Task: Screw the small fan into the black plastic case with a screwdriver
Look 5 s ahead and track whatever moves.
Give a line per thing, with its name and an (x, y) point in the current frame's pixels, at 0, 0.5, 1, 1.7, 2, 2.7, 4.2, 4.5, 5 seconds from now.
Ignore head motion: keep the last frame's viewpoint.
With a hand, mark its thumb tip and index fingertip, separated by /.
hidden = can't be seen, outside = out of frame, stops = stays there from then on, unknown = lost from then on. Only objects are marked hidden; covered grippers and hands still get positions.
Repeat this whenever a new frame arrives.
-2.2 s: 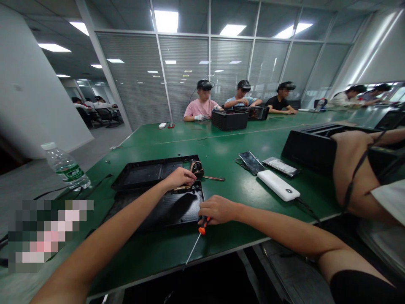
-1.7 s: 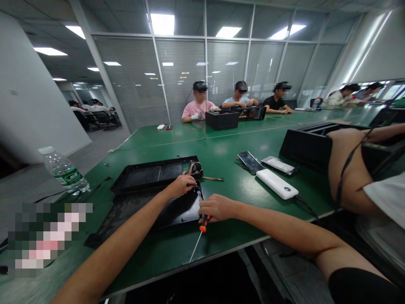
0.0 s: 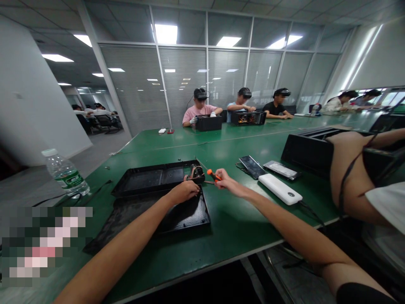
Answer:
orange and black screwdriver: (210, 172) (215, 179) (214, 179) (201, 178) (206, 178) (198, 224) hidden (207, 222) (203, 224)
black plastic panel with small gold circuit board: (153, 215) (153, 215) (153, 215) (153, 215) (153, 215) (152, 218) (167, 176) stops
black plastic case with fan and colored wires: (158, 178) (158, 178) (158, 178) (158, 178) (158, 178) (158, 178) (151, 210) stops
left hand: (199, 194)/(201, 197) (199, 194)/(199, 187) (199, 194)/(200, 190) (198, 193)/(200, 191) (198, 193)/(200, 189) (185, 196)/(189, 196) (169, 233)/(172, 226) (170, 200)/(174, 195) (179, 190)/(180, 190)
right hand: (215, 186)/(213, 179) (220, 177)/(218, 176) (218, 176)/(217, 176) (196, 171)/(200, 165) (205, 173)/(212, 173) (201, 227)/(202, 214) unknown

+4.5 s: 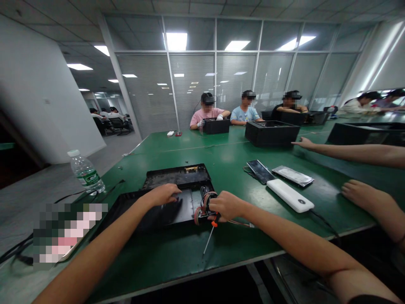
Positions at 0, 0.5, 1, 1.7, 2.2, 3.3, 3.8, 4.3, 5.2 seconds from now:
orange and black screwdriver: (214, 224) (210, 226) (211, 226) (214, 181) (215, 171) (221, 175) (219, 181) (218, 181) (203, 178)
left hand: (178, 201)/(182, 196) (188, 191)/(189, 192) (205, 189)/(206, 188) (204, 190)/(205, 192) (204, 188)/(207, 188) stops
right hand: (212, 221)/(213, 212) (212, 223)/(211, 214) (214, 222)/(211, 214) (218, 200)/(214, 190) (222, 177)/(217, 179) (229, 175)/(226, 174) (225, 178)/(224, 179) (223, 178)/(222, 179) (196, 169)/(204, 166)

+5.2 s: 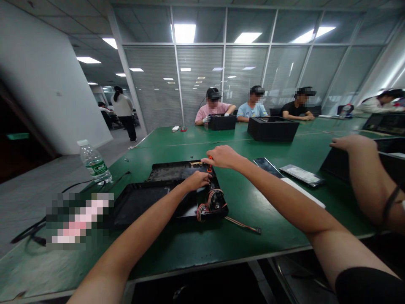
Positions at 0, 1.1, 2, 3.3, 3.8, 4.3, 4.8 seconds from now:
orange and black screwdriver: (209, 171) (222, 226) (238, 193) (221, 229) stops
black plastic panel with small gold circuit board: (180, 171) (180, 171) (174, 189) (170, 206) stops
black plastic case with fan and colored wires: (170, 201) (182, 203) (175, 172) stops
left hand: (209, 185)/(212, 181) (191, 180)/(189, 182) (179, 210)/(175, 211) (209, 190)/(210, 192) (210, 186)/(211, 190) stops
right hand: (203, 162)/(211, 160) (225, 226)/(227, 219) (233, 193)/(235, 189) (218, 224)/(221, 216) (218, 225)/(221, 216) (222, 212)/(221, 214) (219, 223)/(222, 217)

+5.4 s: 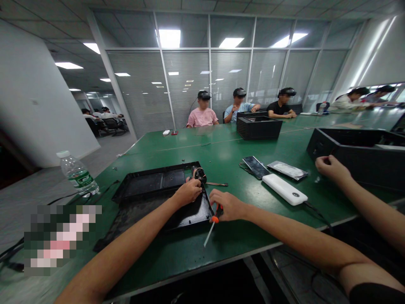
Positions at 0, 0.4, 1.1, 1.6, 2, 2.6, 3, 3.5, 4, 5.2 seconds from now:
orange and black screwdriver: (215, 220) (220, 176) (210, 176) (207, 177) (201, 177) (213, 166) (203, 213) (211, 227) hidden (217, 221)
black plastic panel with small gold circuit board: (158, 215) (158, 215) (158, 215) (158, 215) (158, 215) (158, 215) (160, 214) (167, 214) (172, 175) (172, 175)
black plastic case with fan and colored wires: (159, 182) (159, 182) (159, 182) (159, 182) (159, 182) (159, 182) (159, 182) (159, 177) (153, 197) (156, 212)
left hand: (201, 191)/(201, 194) (201, 191)/(204, 189) (201, 191)/(204, 188) (201, 191)/(203, 188) (200, 191)/(204, 187) (202, 189)/(204, 189) (187, 192)/(192, 193) (171, 184)/(172, 182) (165, 213)/(163, 213) (182, 192)/(184, 197)
right hand: (213, 221)/(212, 207) (230, 166)/(227, 170) (213, 166)/(213, 169) (208, 167)/(209, 169) (200, 171)/(205, 168) (226, 167)/(224, 165) (206, 215)/(209, 211) (214, 223)/(217, 219) (214, 187)/(214, 185) (212, 219)/(217, 212)

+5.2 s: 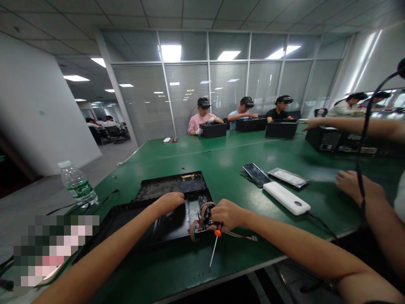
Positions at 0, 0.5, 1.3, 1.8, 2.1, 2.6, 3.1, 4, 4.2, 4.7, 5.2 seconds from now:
orange and black screwdriver: (218, 233) (217, 231) (215, 177) (213, 185) (212, 183) (207, 183) (206, 181) (203, 180) (204, 182) (213, 174) (213, 174)
left hand: (182, 202)/(184, 207) (206, 193)/(203, 194) (203, 195)/(202, 198) (202, 196)/(203, 196) (202, 197)/(202, 196) (202, 197)/(202, 196) (203, 196)/(202, 196) (203, 198)/(202, 196) (204, 198)/(203, 196) (200, 196)/(202, 196) (189, 195)/(191, 198)
right hand: (212, 230)/(218, 223) (213, 230)/(217, 223) (225, 182)/(221, 179) (216, 179)/(216, 181) (213, 176)/(213, 179) (208, 174)/(210, 178) (206, 172)/(208, 175) (199, 171)/(201, 168) (199, 173)/(206, 170) (217, 165)/(220, 170) (224, 167)/(222, 171)

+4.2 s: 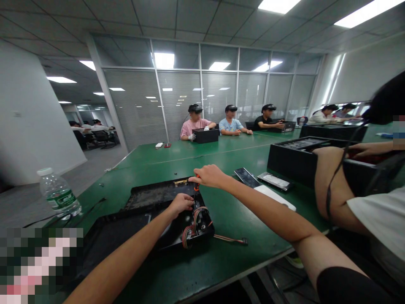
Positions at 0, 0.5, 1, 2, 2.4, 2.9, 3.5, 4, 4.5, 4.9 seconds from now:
orange and black screwdriver: (197, 188) (205, 179) (206, 180) (208, 253) (190, 212) (231, 230) (208, 236) (205, 237) stops
black plastic panel with small gold circuit board: (159, 194) (159, 194) (159, 194) (163, 191) (163, 177) (156, 243) (155, 232) (152, 229) stops
black plastic case with fan and colored wires: (142, 236) (142, 236) (142, 236) (157, 237) (158, 206) (154, 194) stops
left hand: (196, 204)/(196, 202) (192, 202)/(195, 202) (182, 202)/(184, 204) (163, 207)/(167, 205) (161, 193)/(164, 191) (154, 280)/(159, 276) (181, 211)/(187, 207) (192, 202)/(193, 203) stops
right hand: (191, 179)/(198, 176) (209, 171)/(212, 176) (215, 173)/(214, 177) (211, 250)/(212, 241) (192, 212)/(195, 206) (221, 231)/(223, 223) (206, 238)/(204, 229) (203, 238)/(199, 230) stops

